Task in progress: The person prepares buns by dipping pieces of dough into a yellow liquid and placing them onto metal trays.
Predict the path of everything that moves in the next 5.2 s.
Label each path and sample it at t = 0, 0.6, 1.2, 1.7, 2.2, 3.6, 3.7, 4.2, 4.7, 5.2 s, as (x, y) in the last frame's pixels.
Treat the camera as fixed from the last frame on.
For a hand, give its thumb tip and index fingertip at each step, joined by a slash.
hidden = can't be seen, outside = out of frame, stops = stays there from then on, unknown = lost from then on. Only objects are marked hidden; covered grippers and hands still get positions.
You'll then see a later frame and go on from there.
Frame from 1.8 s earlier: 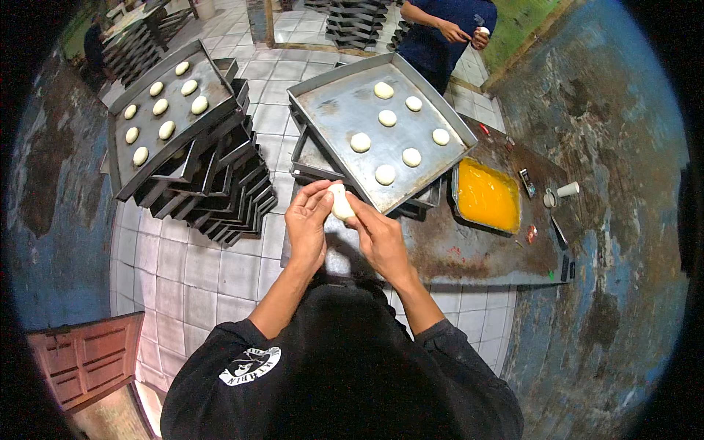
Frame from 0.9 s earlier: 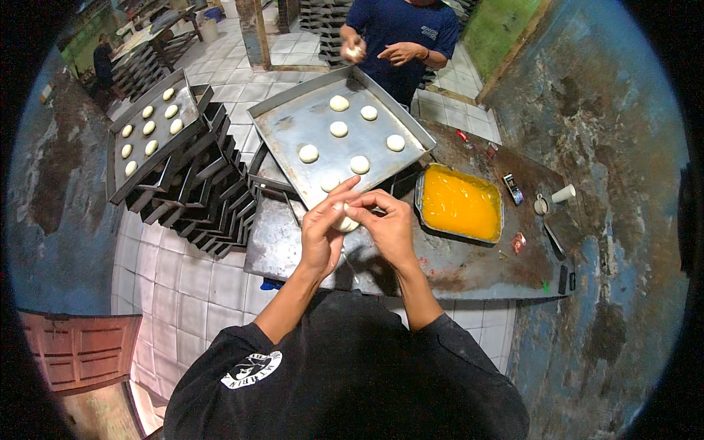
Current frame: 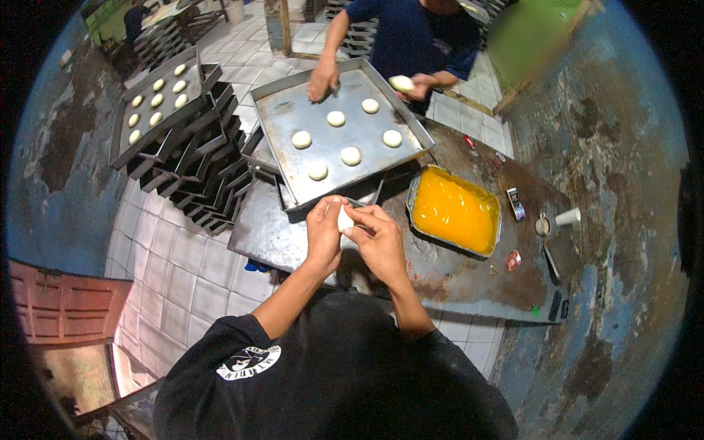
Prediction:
metal baking tray: (339, 130) (339, 130) (339, 130) (339, 130) (335, 112) (328, 124) stops
metal spoon: (328, 250) (328, 250) (328, 250) (328, 250) (328, 250) hidden hidden (323, 247) (423, 220) (417, 216)
white dough ball: (344, 219) (270, 197) (288, 111) (281, 95) stops
white dough ball: hidden hidden hidden hidden (310, 162) (295, 203) (288, 210) (280, 230) (307, 240) (319, 241)
left hand: (336, 198)/(344, 203) (259, 179)/(267, 164) (157, 251)/(161, 249) (266, 196)/(274, 201) (280, 136)/(277, 154) (302, 206)/(302, 202) (289, 206)/(298, 206) (263, 216)/(278, 218) (288, 228)/(301, 229) (297, 229)/(309, 227)
right hand: (345, 224)/(346, 213) (274, 210)/(271, 197) (286, 95)/(294, 89) (286, 96)/(291, 93) (370, 192)/(371, 188) (316, 193)/(315, 200) (306, 199)/(305, 206) (324, 254)/(330, 253) (426, 229)/(430, 228) (422, 222)/(425, 223)

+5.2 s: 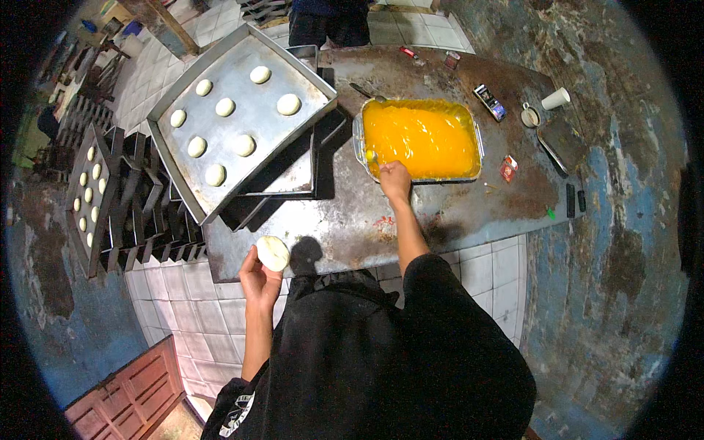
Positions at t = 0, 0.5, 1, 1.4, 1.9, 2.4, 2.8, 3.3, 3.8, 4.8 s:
metal spoon: (375, 162) (294, 228) (266, 241) hidden hidden hidden (281, 253) stops
white dough ball: (273, 253) (275, 231) (223, 255) (202, 251) (156, 260) (153, 257) (174, 255) (203, 249) (231, 248) (275, 160)
left hand: (249, 248)/(261, 239) (250, 220)/(265, 211) (195, 248)/(219, 234) (209, 266)/(204, 241) (151, 255)/(156, 240) (149, 243)/(156, 233) (163, 248)/(171, 229) (194, 243)/(204, 230) (221, 227)/(229, 224) (176, 279)/(180, 273)
right hand: (384, 166)/(389, 165) (300, 243)/(304, 235) (262, 244)/(265, 232) (217, 262)/(200, 231) (177, 261)/(163, 247) (166, 264)/(158, 245) (185, 247)/(185, 238) (208, 241)/(210, 235) (237, 247)/(233, 234) (276, 169)/(282, 155)

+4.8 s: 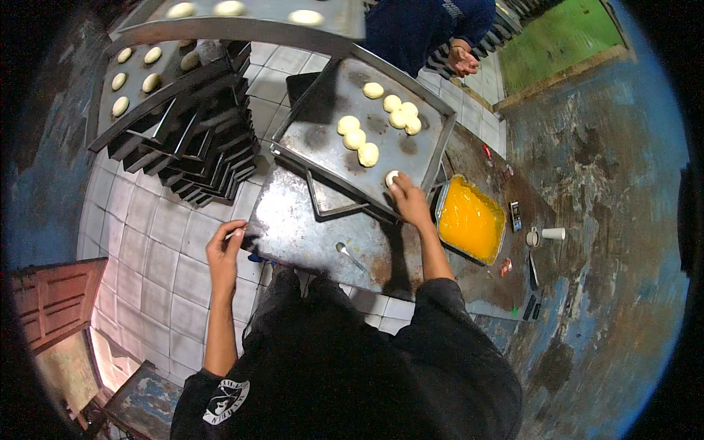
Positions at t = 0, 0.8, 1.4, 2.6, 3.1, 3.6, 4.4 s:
metal spoon: (350, 255) (350, 255) hidden (452, 214) (448, 217) (381, 244) hidden
white dough ball: (368, 155) (367, 153) (350, 222) (334, 256) (349, 254) (375, 235) (316, 221)
left hand: (240, 229)/(245, 223) (227, 209)/(232, 206) (349, 215)/(348, 209) (324, 242)/(332, 240) (338, 239)/(350, 239) (364, 219)/(379, 219) (304, 239)/(311, 207)
right hand: (392, 187)/(396, 178) (371, 158)/(377, 150) (372, 209)/(357, 212) (447, 217)/(450, 218) (442, 222)/(443, 224) (376, 254)/(379, 253) (314, 238)/(322, 198)

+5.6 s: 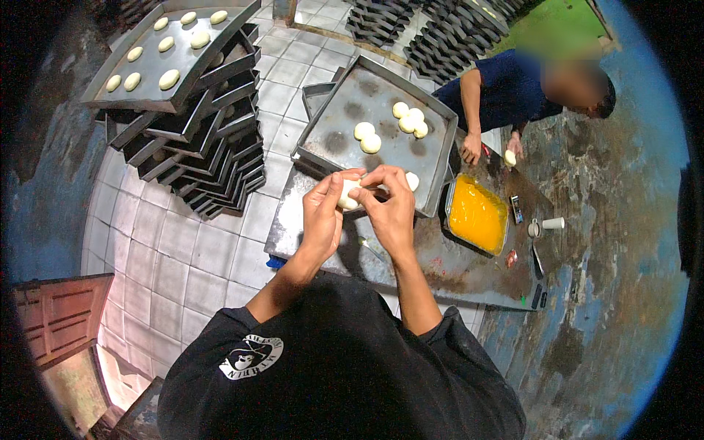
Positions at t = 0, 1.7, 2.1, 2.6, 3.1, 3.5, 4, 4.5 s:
metal spoon: hidden (369, 248) (369, 248) (369, 248) (369, 248) (367, 247) (364, 246) (463, 210)
white dough ball: (349, 195) (344, 158) (339, 143) stops
white dough ball: (371, 143) (371, 143) (371, 143) (368, 145) (405, 186) (399, 222) (352, 242) (350, 269)
left hand: (335, 176)/(354, 177) (298, 216)/(304, 207) (219, 264)/(228, 263) (228, 245)/(236, 245) (351, 200)/(353, 197) (395, 213)/(397, 212) (329, 230)/(344, 228) (331, 255)/(340, 254)
right hand: (357, 189)/(360, 178) (341, 176)/(337, 157) (327, 124)/(332, 109) (367, 149)/(375, 139) (417, 185)/(407, 184) (410, 205)/(400, 210) (370, 254)/(372, 244) (461, 215)/(463, 215)

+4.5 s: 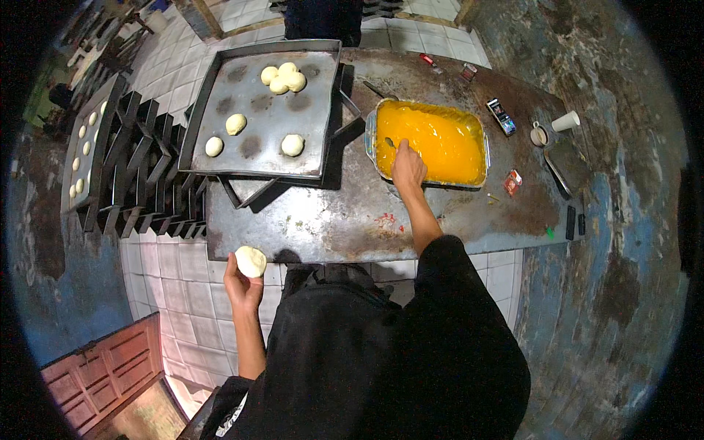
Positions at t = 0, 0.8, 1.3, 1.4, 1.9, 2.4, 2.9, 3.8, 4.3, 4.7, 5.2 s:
metal spoon: (392, 144) (307, 209) (290, 225) (275, 232) stops
white dough ball: (251, 262) (277, 225) (227, 227) (219, 230) (191, 221) (143, 232) (142, 226) (157, 235) (179, 231) (215, 193) (249, 141)
left hand: (229, 254)/(240, 249) (255, 210)/(272, 204) (204, 216)/(230, 205) (199, 218)/(224, 207) (204, 231)/(202, 210) (146, 223)/(154, 207) (149, 211)/(157, 203) (163, 218)/(169, 213) (174, 212)/(190, 213) (189, 227)/(196, 214) (170, 287)/(173, 281)
right hand: (397, 151)/(402, 150) (328, 215)/(331, 212) (301, 223)/(304, 222) (274, 211)/(277, 205) (204, 225)/(195, 203) (169, 226)/(160, 210) (165, 228)/(159, 210) (173, 222)/(175, 217) (190, 220)/(195, 209) (225, 197)/(225, 183) (241, 121)/(253, 96)

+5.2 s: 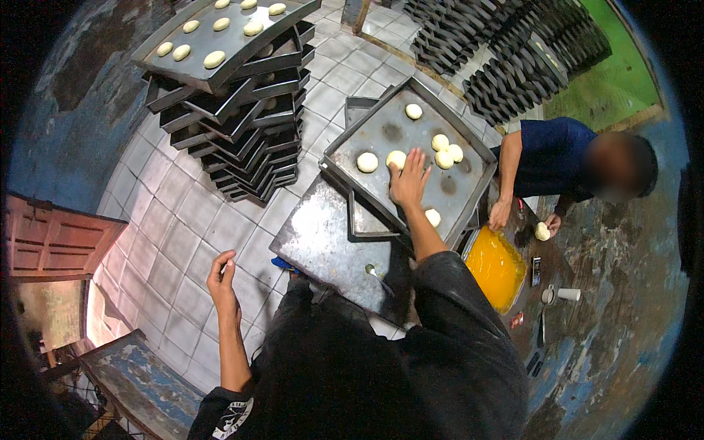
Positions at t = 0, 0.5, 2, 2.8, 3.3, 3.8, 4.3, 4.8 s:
metal spoon: (378, 278) (378, 278) (474, 273) (471, 267) (393, 270) hidden hidden hidden
white dough ball: (395, 159) (400, 163) (359, 257) (398, 264) (398, 259) (359, 246) (340, 227) (360, 242)
left hand: (232, 260)/(235, 254) (277, 217)/(281, 209) (348, 242)/(358, 243) (390, 245)/(399, 246) (388, 235)/(401, 240) (350, 230)/(366, 227) (335, 227)/(338, 208) (357, 228)/(365, 220)
right hand: (399, 160)/(421, 148) (406, 165)/(407, 164) (468, 280)/(470, 280) (465, 275)/(464, 278) (389, 281)/(391, 280) (367, 250)/(369, 227) (346, 244)/(351, 227) (365, 240)/(374, 227)

